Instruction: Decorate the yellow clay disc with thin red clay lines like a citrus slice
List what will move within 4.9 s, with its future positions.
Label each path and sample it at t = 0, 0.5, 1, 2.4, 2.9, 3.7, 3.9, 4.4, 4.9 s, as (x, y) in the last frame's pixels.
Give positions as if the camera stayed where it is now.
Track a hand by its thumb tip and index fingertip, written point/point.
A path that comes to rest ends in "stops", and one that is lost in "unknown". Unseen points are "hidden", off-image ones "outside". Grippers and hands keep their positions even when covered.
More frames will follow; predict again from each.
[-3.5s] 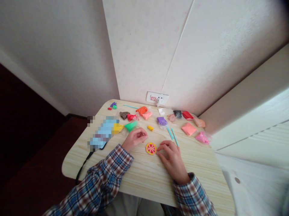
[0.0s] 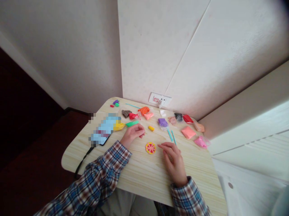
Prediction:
left hand: (146, 131)/(144, 132) (148, 133)/(146, 134) (148, 132)/(146, 133) (154, 148)/(150, 147) (154, 147)/(150, 147) (154, 145)/(151, 144) (155, 146)/(150, 145) (155, 147)/(150, 145) (154, 144)/(150, 143)
right hand: (165, 152)/(158, 145) (162, 156)/(152, 146) (159, 154)/(148, 146) (155, 148)/(152, 145) (154, 147)/(153, 148) (154, 146)/(153, 144) (154, 146)/(152, 145) (155, 146)/(153, 146) (165, 140)/(163, 140)

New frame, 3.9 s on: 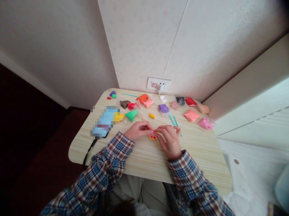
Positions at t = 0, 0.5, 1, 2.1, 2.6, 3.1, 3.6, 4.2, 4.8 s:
left hand: (156, 133)/(152, 133) (156, 134)/(151, 133) (155, 131)/(151, 131) (154, 131)/(150, 130) (154, 131)/(150, 131) (154, 130)/(150, 130) (152, 127)/(148, 128) (148, 123)/(145, 125) (148, 124)/(147, 126)
right hand: (155, 133)/(154, 132) (156, 133)/(154, 134) (166, 127)/(164, 126) (172, 145)/(165, 138) (174, 147)/(164, 139) (179, 145)/(168, 134) (174, 147)/(165, 140) (175, 141)/(167, 131) (167, 143)/(158, 132)

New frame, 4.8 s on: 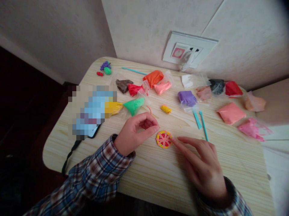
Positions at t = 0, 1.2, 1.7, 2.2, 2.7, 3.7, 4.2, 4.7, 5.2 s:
left hand: (160, 128)/(157, 129) (163, 133)/(161, 134) (172, 146)/(168, 146) (171, 150)/(165, 149) (172, 148)/(165, 147) (171, 142)/(162, 140) (168, 140)/(161, 139) (167, 139)/(161, 138) (167, 138)/(161, 137)
right hand: (185, 155)/(174, 140) (183, 148)/(172, 136) (173, 149)/(169, 143) (174, 151)/(171, 150) (173, 150)/(171, 151) (190, 139)/(186, 140) (189, 142)/(187, 143) (177, 145)/(173, 145) (173, 148)/(166, 143)

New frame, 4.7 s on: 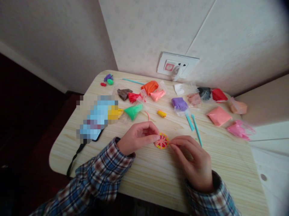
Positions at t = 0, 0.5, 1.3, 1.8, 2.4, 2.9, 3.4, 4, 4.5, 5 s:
left hand: (162, 139)/(158, 138) (162, 138)/(158, 138) (164, 138)/(157, 137) (165, 140)/(158, 138) (168, 147)/(162, 145) (167, 144)/(162, 142) (160, 136)/(156, 135) (160, 136)/(156, 134) stops
right hand: (173, 146)/(170, 145) (169, 149)/(163, 144) (176, 154)/(165, 144) (180, 151)/(171, 143) (168, 147)/(164, 144) (178, 143)/(176, 143) (181, 136)/(178, 135) (164, 139)/(164, 140) (164, 139)/(158, 136) (167, 142)/(157, 136)

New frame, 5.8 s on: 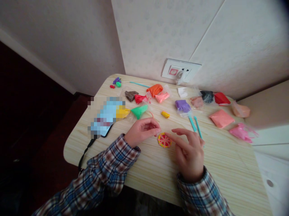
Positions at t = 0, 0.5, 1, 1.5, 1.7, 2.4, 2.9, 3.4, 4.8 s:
bag of purple clay: (183, 107) (183, 107) (183, 107) (183, 107) (183, 107) (187, 109) (174, 108) (164, 120) (158, 124)
thin teal sculpting stick: (198, 127) (198, 127) (198, 127) (202, 130) (198, 123) (209, 123) (202, 123) (189, 128) (178, 131)
left hand: (164, 132)/(159, 131) (156, 126)/(158, 125) (145, 113)/(143, 101) (141, 112)/(142, 102) (142, 111)/(150, 103) (184, 109)/(198, 103) (176, 109)/(183, 104) (170, 124)/(169, 116) (164, 123)/(165, 122)
right hand: (178, 141)/(165, 135) (188, 138)/(178, 133) (186, 139)/(176, 134) (197, 130)/(196, 124) (200, 126)/(201, 124) (207, 122)/(205, 124) (197, 126)/(198, 127) (187, 133)/(188, 133) (178, 135)/(178, 138)

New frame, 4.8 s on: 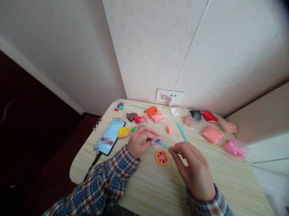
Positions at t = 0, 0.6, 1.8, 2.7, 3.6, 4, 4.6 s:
bag of purple clay: (154, 142) (155, 144) (156, 143) (156, 142) (158, 120) (159, 125) (155, 124)
thin teal sculpting stick: (168, 148) (167, 152) (174, 152) (168, 150) (201, 150) (200, 149) (181, 149)
left hand: (158, 141)/(159, 140) (158, 144)/(161, 141) (158, 143)/(160, 139) (161, 145)/(158, 140) (158, 123)/(162, 117) (161, 127)/(165, 120) (171, 153)/(170, 149)
right hand: (171, 151)/(171, 154) (167, 150)/(169, 156) (174, 153)/(167, 152) (162, 151)/(160, 149) (188, 148)/(187, 149) (185, 147)/(184, 147) (169, 148)/(167, 146)

